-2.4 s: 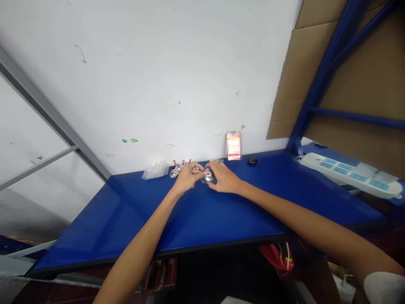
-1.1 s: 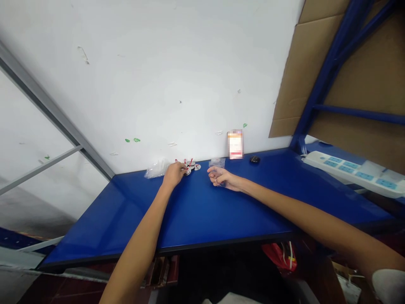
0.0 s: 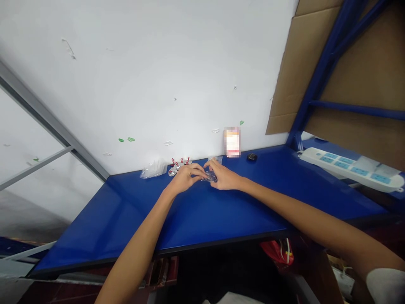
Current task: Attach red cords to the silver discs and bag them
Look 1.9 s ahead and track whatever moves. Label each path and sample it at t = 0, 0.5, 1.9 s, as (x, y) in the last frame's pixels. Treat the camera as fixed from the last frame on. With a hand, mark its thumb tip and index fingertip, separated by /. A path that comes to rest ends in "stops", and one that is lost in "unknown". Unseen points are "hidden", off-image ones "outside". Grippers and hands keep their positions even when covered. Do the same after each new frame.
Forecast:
left hand: (206, 178)/(210, 179) (204, 174)/(210, 173) (204, 167)/(203, 169)

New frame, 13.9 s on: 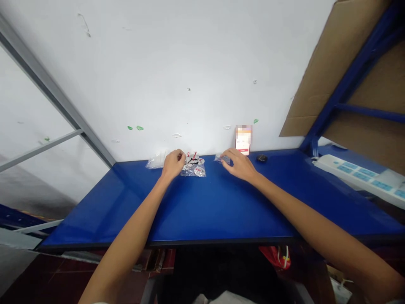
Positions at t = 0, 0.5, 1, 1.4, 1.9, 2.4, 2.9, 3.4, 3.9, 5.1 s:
clear zip bag with silver disc: (197, 171) (197, 171) (197, 171) (197, 171) (197, 171) (197, 171) (197, 171) (197, 171) (202, 174) (212, 172)
left hand: (183, 155)/(185, 159) (180, 157)/(182, 157) (174, 151)/(177, 152) (178, 155)/(181, 155) (182, 159)/(184, 159) (162, 151)/(162, 151) (164, 157)/(162, 158) (178, 153)/(176, 154) (199, 167)/(201, 168) (207, 161)/(208, 158)
right hand: (223, 161)/(220, 158) (220, 166)/(216, 163) (220, 166)/(217, 166) (223, 162)/(217, 160) (221, 165)/(217, 166) (221, 167)/(217, 169) (221, 166)/(218, 167) (223, 165)/(219, 162) (213, 169)/(210, 162) (215, 162)/(211, 160)

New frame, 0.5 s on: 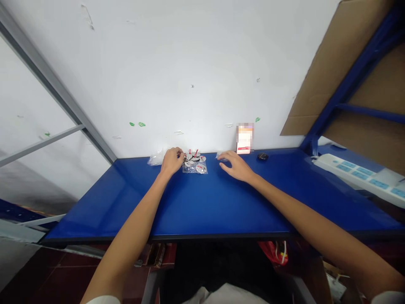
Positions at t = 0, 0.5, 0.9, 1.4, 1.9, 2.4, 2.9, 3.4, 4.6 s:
clear zip bag with silver disc: (198, 168) (198, 168) (198, 168) (198, 168) (198, 168) (198, 168) (198, 168) (206, 170) (217, 168)
left hand: (182, 154)/(183, 155) (176, 148)/(179, 150) (180, 152)/(183, 153) (184, 157)/(185, 156) (163, 148)/(164, 148) (165, 155)/(163, 155) (180, 150)/(178, 152) (201, 164)/(202, 165) (209, 159)/(210, 156)

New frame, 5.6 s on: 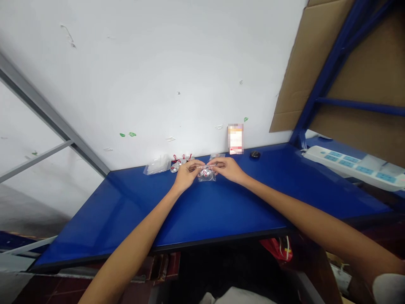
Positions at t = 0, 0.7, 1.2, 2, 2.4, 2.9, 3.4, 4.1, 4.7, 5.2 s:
clear zip bag with silver disc: (206, 173) (203, 167) hidden hidden (211, 149) hidden hidden hidden hidden hidden
clear zip bag with disc and red cord: (217, 156) (217, 156) (222, 159) (220, 162) (223, 158) (221, 163) (223, 159) (225, 162) (218, 163) (218, 164)
left hand: (204, 167)/(205, 166) (203, 167)/(200, 166) (204, 157)/(207, 155) (209, 159)/(211, 158) (208, 151)/(209, 151) (210, 156)/(210, 156) (209, 159)/(212, 158) (212, 158)/(213, 156) (211, 155)/(212, 151) (214, 159)/(210, 153)
right hand: (209, 168)/(207, 167) (217, 164)/(210, 157) (224, 160)/(221, 160) (223, 166)/(218, 161) (223, 156)/(220, 155) (224, 171)/(216, 164) (226, 155)/(222, 154) (224, 149)/(223, 152) (219, 154)/(215, 152) (218, 159)/(216, 151)

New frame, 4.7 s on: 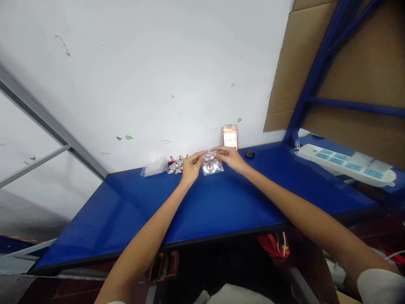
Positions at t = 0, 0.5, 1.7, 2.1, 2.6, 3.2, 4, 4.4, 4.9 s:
small clear zip bag: hidden hidden hidden hidden hidden (159, 165) (205, 164) stops
left hand: (205, 156)/(207, 152) (208, 160)/(204, 154) (203, 169)/(206, 170) (202, 169)/(206, 169) (161, 159)/(154, 159) (159, 160)/(157, 161) (206, 160)/(201, 163) (205, 161)/(202, 163) (199, 165)/(209, 163)
right hand: (213, 155)/(210, 153) (212, 159)/(210, 152) (224, 165)/(219, 160) (219, 165)/(219, 166) (216, 162)/(216, 164) (215, 165)/(214, 167) (203, 177)/(203, 149) (206, 175)/(204, 158) (207, 174)/(205, 159)

